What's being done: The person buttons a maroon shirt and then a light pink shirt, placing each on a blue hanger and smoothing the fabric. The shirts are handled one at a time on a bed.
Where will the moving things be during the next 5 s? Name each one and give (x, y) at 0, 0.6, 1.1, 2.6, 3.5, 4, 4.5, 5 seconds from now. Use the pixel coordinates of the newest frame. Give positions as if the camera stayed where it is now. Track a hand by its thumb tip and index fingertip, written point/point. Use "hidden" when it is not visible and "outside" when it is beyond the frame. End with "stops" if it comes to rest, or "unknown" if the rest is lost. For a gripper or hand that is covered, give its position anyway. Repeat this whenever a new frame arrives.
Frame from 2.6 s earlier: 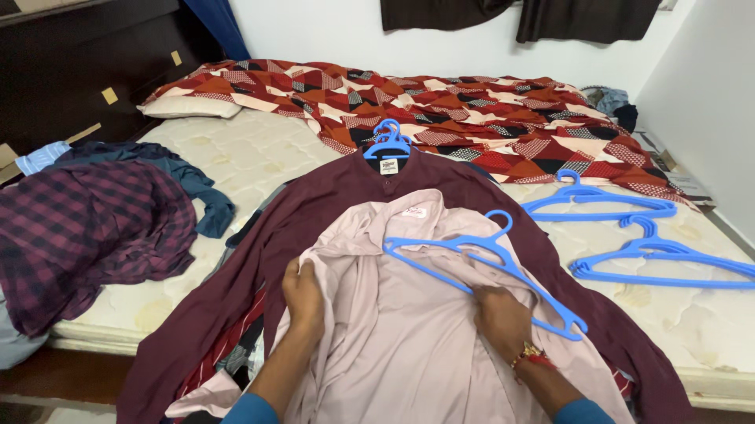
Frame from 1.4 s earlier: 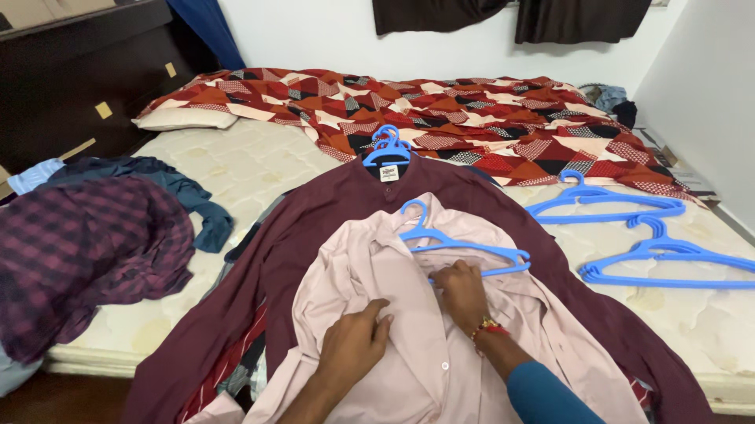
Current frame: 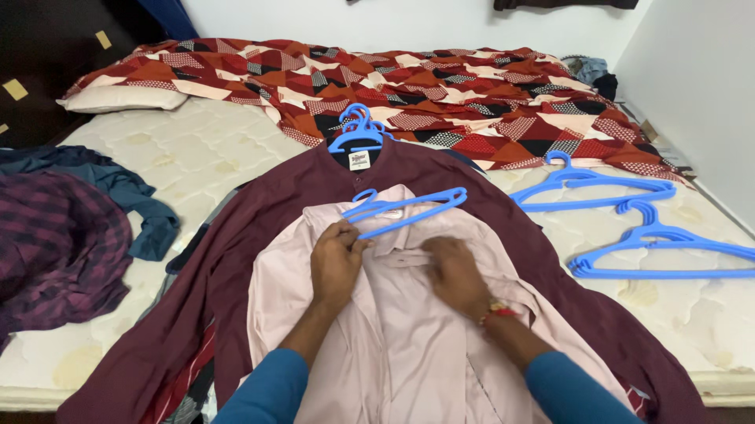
light pink button-up shirt: (407, 312) (406, 306) (417, 304) (407, 298) (395, 310) (393, 317) (357, 305) (360, 313)
blue plastic hanger: (377, 217) (377, 225) (374, 237) (376, 204) stops
left hand: (367, 242)/(364, 238) (366, 258)/(369, 255) (377, 272)/(371, 268) (361, 271)/(344, 230) (274, 266)/(266, 274) (292, 277)/(304, 282) (226, 196)/(226, 190) (305, 252)/(298, 245)
right hand: (430, 267)/(426, 248) (424, 247)/(427, 244) (511, 183)/(511, 191) (486, 264)/(496, 260) (501, 358)/(527, 352) (385, 290)/(398, 272) (406, 330)/(383, 283) (405, 290)/(412, 281)

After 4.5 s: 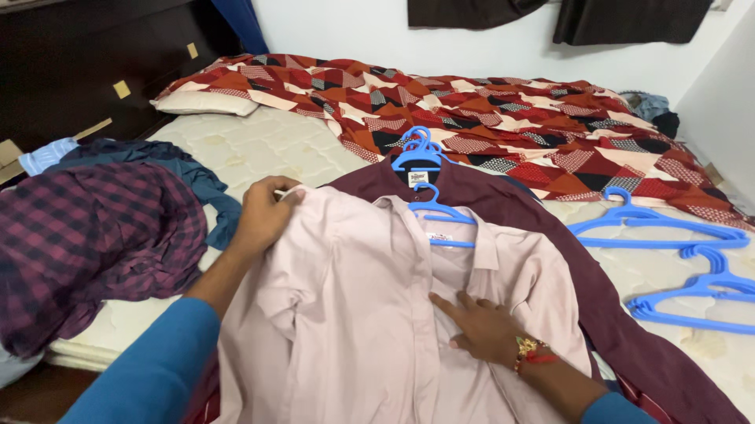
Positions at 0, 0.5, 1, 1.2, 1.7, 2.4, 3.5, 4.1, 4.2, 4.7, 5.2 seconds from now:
left hand: (297, 199)/(296, 193) (362, 259)/(356, 251) (419, 293)/(409, 286) (422, 339)/(413, 331) (394, 248)/(381, 253) (442, 294)/(429, 269) (424, 241)/(424, 246) (423, 257)/(424, 255) (423, 258)/(423, 256) (425, 260)/(426, 259) (424, 264)/(424, 265)
right hand: (452, 347)/(432, 297) (454, 307)/(460, 300) (459, 268)/(460, 277) (460, 261)/(456, 270) (464, 264)/(466, 278) (469, 277)/(472, 290) (448, 261)/(448, 265) (430, 263)/(428, 262) (430, 262)/(427, 261) (433, 263)/(429, 260) (437, 268)/(433, 265)

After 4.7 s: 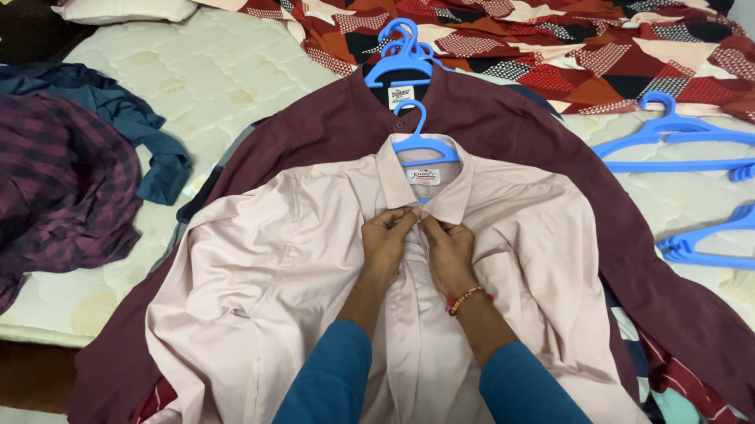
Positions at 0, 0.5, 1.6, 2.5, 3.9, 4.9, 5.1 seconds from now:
light pink button-up shirt: (392, 283) (389, 292) (385, 295) (388, 294) (387, 291) (394, 303) (399, 314)
left hand: (415, 212)/(417, 210) (413, 217)/(414, 218) (412, 222)/(410, 217) (409, 223)/(407, 219) (413, 225)/(407, 225) (386, 287)/(381, 261) (399, 300)/(394, 280)
right hand: (425, 216)/(420, 211) (430, 220)/(425, 216) (419, 223)/(414, 227) (419, 225)/(415, 226) (424, 225)/(416, 220) (466, 285)/(460, 273) (461, 280)/(457, 280)

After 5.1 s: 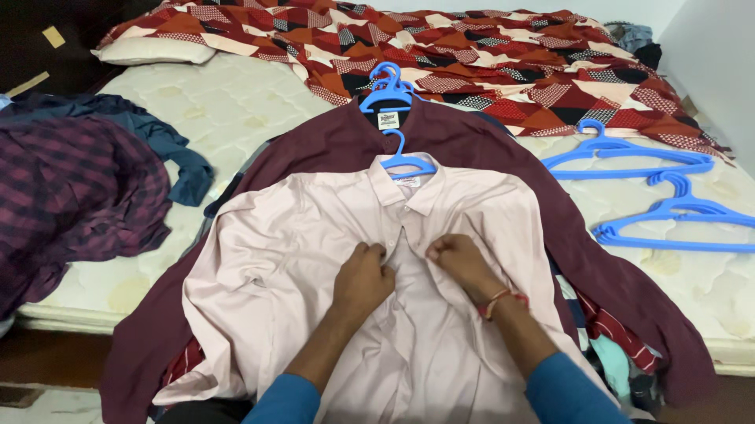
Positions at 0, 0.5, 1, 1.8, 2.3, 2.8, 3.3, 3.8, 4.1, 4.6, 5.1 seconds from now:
left hand: (386, 268)/(382, 255) (390, 246)/(390, 242) (406, 241)/(402, 245) (405, 255)/(405, 253) stops
right hand: (435, 255)/(432, 257) (417, 252)/(423, 240) (415, 242)/(412, 249) (412, 255)/(412, 251) (416, 253)/(414, 250) (409, 258)/(410, 251) (411, 258)/(412, 250) (417, 253)/(409, 252) (410, 255)/(406, 253) stops

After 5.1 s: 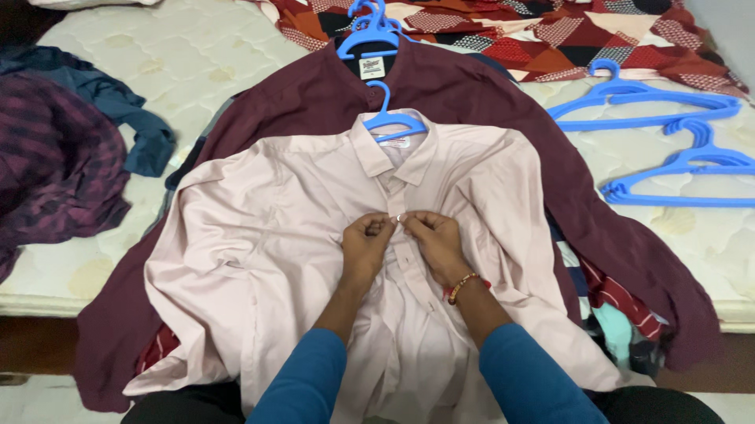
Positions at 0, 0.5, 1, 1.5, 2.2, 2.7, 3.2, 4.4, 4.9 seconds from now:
light pink button-up shirt: (369, 254) (370, 256) (377, 271) (377, 277) (375, 265) stops
left hand: (394, 221)/(392, 220) (388, 232)/(380, 212) (381, 267)/(375, 251) (389, 273)/(384, 273) (403, 246)/(400, 248) (404, 243)/(404, 243) (408, 250)/(405, 249) stops
right hand: (405, 221)/(401, 219) (399, 232)/(411, 206) (420, 274)/(429, 251) (420, 277)/(435, 269) (420, 247)/(421, 257) (414, 258)/(414, 246) (416, 250)/(416, 253) (426, 256)/(418, 250) (413, 256)/(412, 253)

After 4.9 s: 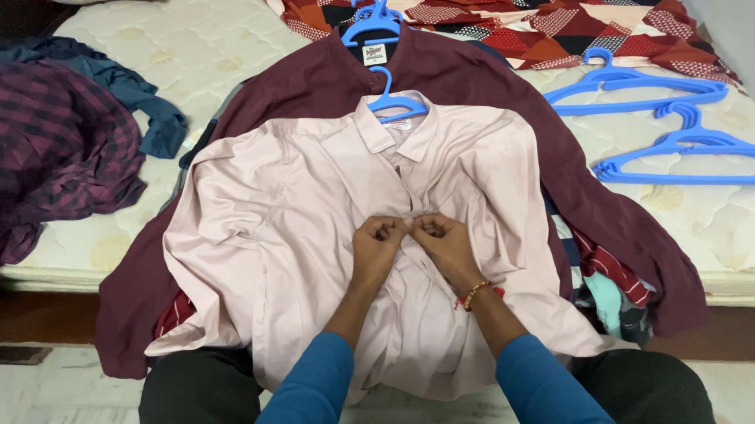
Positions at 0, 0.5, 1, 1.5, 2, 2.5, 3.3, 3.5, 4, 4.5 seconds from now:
left hand: (407, 224)/(404, 226) (405, 222)/(402, 227) (407, 229)/(401, 222) (379, 241)/(382, 227) (385, 275)/(390, 264) (401, 274)/(393, 277) (402, 268)/(398, 265) (402, 268)/(400, 264) (401, 274)/(400, 267) (405, 278)/(395, 265)
right hand: (411, 227)/(410, 226) (416, 227)/(413, 229) (419, 226)/(413, 224) (425, 247)/(424, 238) (431, 277)/(435, 267) (423, 275)/(432, 274) (426, 280)/(436, 272) (423, 275)/(427, 267) (413, 277)/(413, 276) (417, 275)/(410, 277)

